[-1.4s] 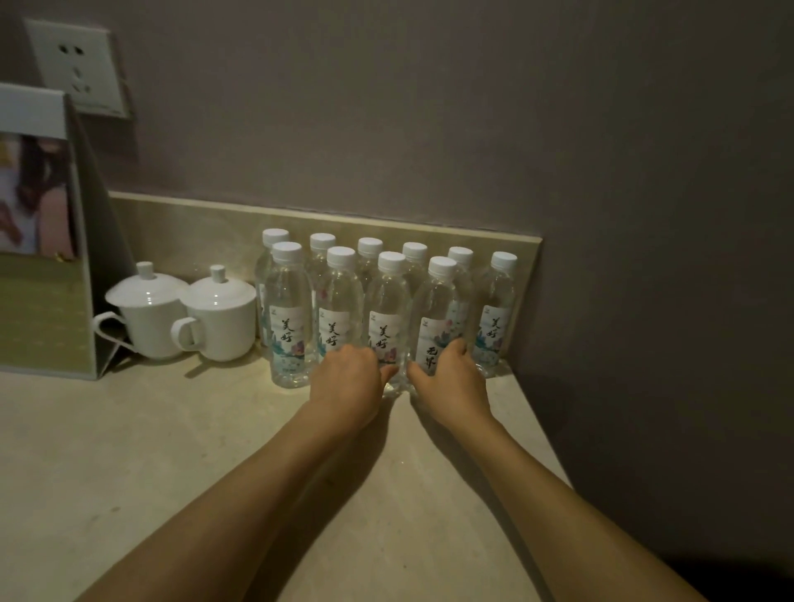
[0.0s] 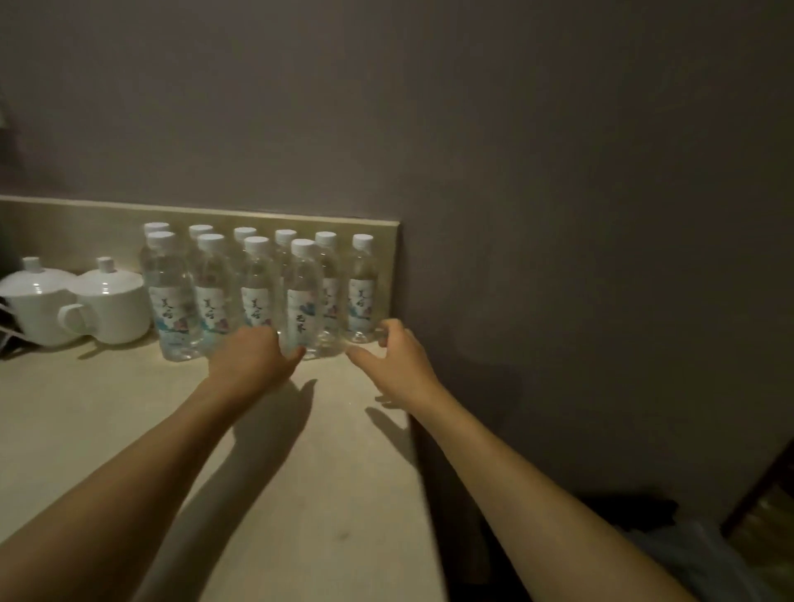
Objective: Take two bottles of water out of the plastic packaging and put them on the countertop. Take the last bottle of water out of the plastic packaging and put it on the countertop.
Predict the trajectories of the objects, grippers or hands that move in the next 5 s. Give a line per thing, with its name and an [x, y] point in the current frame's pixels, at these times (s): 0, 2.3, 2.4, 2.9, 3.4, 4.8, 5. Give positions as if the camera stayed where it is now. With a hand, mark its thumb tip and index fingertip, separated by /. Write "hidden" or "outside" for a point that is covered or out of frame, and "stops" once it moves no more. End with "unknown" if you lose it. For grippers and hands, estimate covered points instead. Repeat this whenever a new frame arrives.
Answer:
clear water bottle with white cap: hidden [602, 588] [602, 583] [585, 562] [598, 591] [607, 464] [599, 436]
clear plastic packaging: [695, 565] outside outside [650, 587] outside outside outside
left hand: [307, 343]/[280, 358] outside outside [603, 579]/[592, 594] [592, 574]/[589, 600] [648, 520]/[598, 491] [627, 501]/[611, 487]
right hand: [345, 344]/[374, 322] outside outside [665, 600]/outside [678, 589]/outside [589, 476]/[594, 466] [582, 444]/[571, 429]

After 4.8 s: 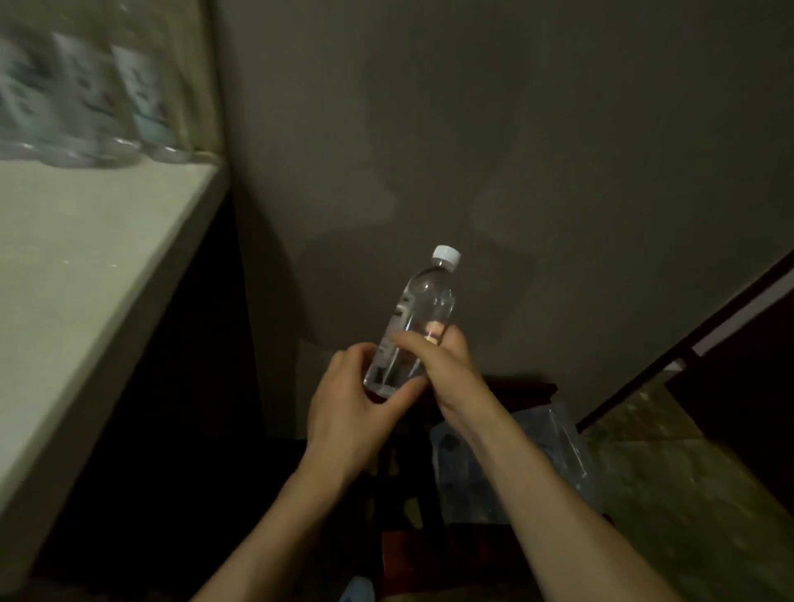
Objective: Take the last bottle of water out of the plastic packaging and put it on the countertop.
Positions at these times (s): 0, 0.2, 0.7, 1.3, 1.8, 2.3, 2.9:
clear water bottle with white cap: [413, 325] [377, 282] [132, 75] [64, 86] [92, 85] [107, 80] [107, 78]
left hand: [425, 382]/[392, 352] [373, 355]/[377, 342] [141, 187]/[132, 150] [69, 147]/[52, 136] [82, 132]/[67, 148] [86, 140]/[91, 142] [82, 139]/[95, 143]
right hand: [391, 336]/[408, 329] [353, 291]/[364, 277] [2, 103]/[159, 113] [31, 134]/[82, 88] [52, 126]/[114, 110] [82, 118]/[135, 124] [87, 115]/[138, 114]

